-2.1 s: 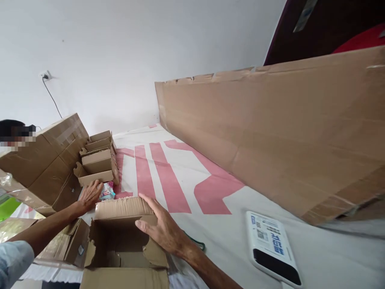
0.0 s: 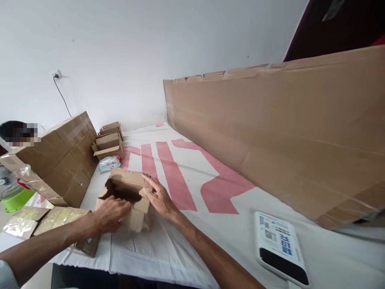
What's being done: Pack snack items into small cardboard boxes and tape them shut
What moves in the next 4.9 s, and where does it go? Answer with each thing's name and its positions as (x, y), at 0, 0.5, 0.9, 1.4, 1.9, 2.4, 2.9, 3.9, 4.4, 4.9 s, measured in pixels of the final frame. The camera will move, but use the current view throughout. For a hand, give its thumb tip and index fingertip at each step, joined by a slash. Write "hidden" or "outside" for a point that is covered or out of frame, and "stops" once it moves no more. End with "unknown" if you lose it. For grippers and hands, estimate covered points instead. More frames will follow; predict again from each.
small open cardboard box: (125, 199) (106, 166) (107, 160) (107, 165) stops
small taped cardboard box: (72, 229) (72, 229) (72, 229) (72, 229) (88, 251) (82, 268) (70, 282) (71, 285) outside (73, 281)
green utility knife: (180, 223) (171, 215) (175, 222) (178, 224) (164, 215) (140, 217) (135, 226) (86, 250) (72, 253) (96, 237)
left hand: (119, 222)/(127, 212) (107, 172)/(108, 167) (109, 167)/(110, 161) (94, 208)/(102, 181) (104, 245)/(105, 209) (75, 241)/(83, 228) (76, 257)/(80, 249) (83, 256)/(89, 243) (82, 259)/(88, 245) (82, 255)/(88, 242)
right hand: (147, 188)/(141, 176) (170, 217)/(163, 207) (178, 226)/(172, 214) (180, 228)/(179, 222) (163, 223)/(164, 220) (139, 228)/(142, 222) (135, 236)/(140, 228) (95, 245)/(94, 242) (86, 240)/(91, 248) (110, 223)/(120, 231)

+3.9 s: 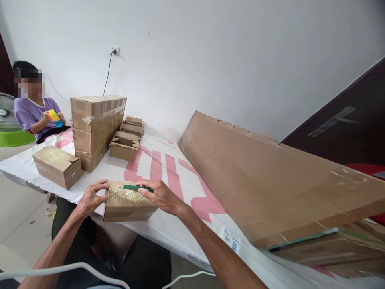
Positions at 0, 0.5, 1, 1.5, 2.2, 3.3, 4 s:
small taped cardboard box: (129, 201) (130, 201) (130, 201) (132, 201) (135, 196) (135, 201) (137, 201)
green utility knife: (136, 188) (124, 186) (140, 184) (180, 180) (175, 215) stops
left hand: (112, 196)/(113, 191) (113, 197)/(114, 191) (110, 195)/(113, 189) (111, 194)/(115, 184) (116, 203)/(119, 170) (117, 210)/(114, 182) (119, 211)/(117, 184)
right hand: (140, 189)/(132, 188) (130, 184)/(128, 191) (146, 182)/(150, 190) (181, 186)/(176, 185) (151, 187)/(153, 181) (142, 204)/(141, 201) (137, 209)/(135, 203)

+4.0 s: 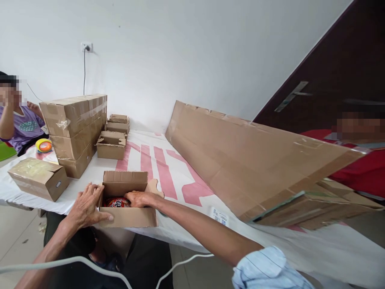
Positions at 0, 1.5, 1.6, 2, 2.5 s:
red snack packet: (119, 202) (128, 176) (130, 177) (129, 160) (125, 161)
left hand: (110, 216)/(105, 189) (114, 160)/(116, 163) (115, 156)/(115, 163) (119, 156)/(115, 158) (116, 156)/(109, 158)
right hand: (129, 210)/(128, 205) (130, 176)/(129, 170) unknown

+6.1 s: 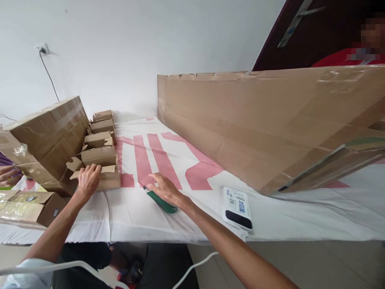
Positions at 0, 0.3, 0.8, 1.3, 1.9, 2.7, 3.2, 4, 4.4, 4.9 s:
small taped cardboard box: (98, 169) (98, 171) (102, 160) (102, 157) (98, 165) (98, 171) stops
small taped cardboard box: (33, 209) (33, 209) (33, 209) (33, 209) (33, 209) (33, 209) (41, 218) (98, 216) (83, 213) (103, 216)
green utility knife: (160, 201) (155, 198) (157, 200) (157, 201) (158, 201) (157, 200) (157, 200) (157, 197) (154, 193) (153, 194)
left hand: (96, 176)/(100, 172) (98, 179)/(102, 172) (102, 167)/(107, 160) (102, 163)/(107, 156) (97, 176)/(103, 163) (87, 201)/(89, 178) (32, 231)/(53, 196) (82, 233)/(81, 196) (62, 235)/(63, 197) (85, 232)/(89, 195)
right hand: (148, 185)/(146, 177) (157, 206)/(153, 195) (158, 208)/(155, 197) (159, 207)/(157, 197) (159, 207)/(157, 201) (158, 207)/(158, 203) (159, 206)/(157, 201) (159, 205)/(157, 201) (157, 203)/(156, 196) (157, 202)/(155, 196)

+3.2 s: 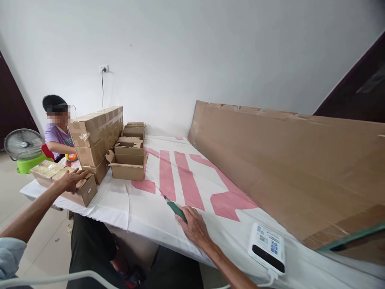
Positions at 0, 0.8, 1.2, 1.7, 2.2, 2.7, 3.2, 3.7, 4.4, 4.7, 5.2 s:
small taped cardboard box: (76, 187) (121, 201) (110, 194) (127, 203) (145, 210) (154, 211) (151, 210) (153, 213) stops
green utility knife: (176, 210) (176, 206) (177, 202) (176, 202) (175, 200) (169, 191) (165, 189) (168, 189) (170, 193) stops
left hand: (73, 193)/(90, 173) (110, 207)/(115, 178) (97, 201)/(100, 175) (113, 206)/(121, 179) (117, 194)/(117, 188) (132, 197)/(132, 191) (128, 196)/(128, 193) (124, 214)/(122, 208) (126, 212)/(126, 208) stops
right hand: (178, 214)/(176, 209) (178, 212)/(177, 209) (177, 210)/(176, 204) (177, 210)/(175, 204) (178, 205)/(176, 205) (178, 208)/(178, 208) (175, 205)/(173, 204) (173, 195)/(175, 197) (168, 199)/(174, 197) stops

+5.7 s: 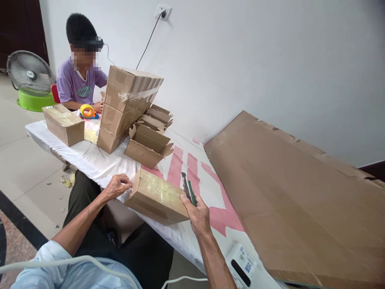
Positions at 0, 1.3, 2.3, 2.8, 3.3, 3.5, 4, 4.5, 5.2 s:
left hand: (129, 186)/(130, 188) (129, 183)/(127, 184) (96, 136)/(98, 137) (96, 135)/(97, 136) unknown
right hand: (181, 193)/(183, 192) (182, 194)/(183, 193) (181, 194)/(182, 192) (181, 194)/(182, 193) (181, 194)/(182, 192) (184, 196)/(185, 193) (189, 197)/(188, 194) stops

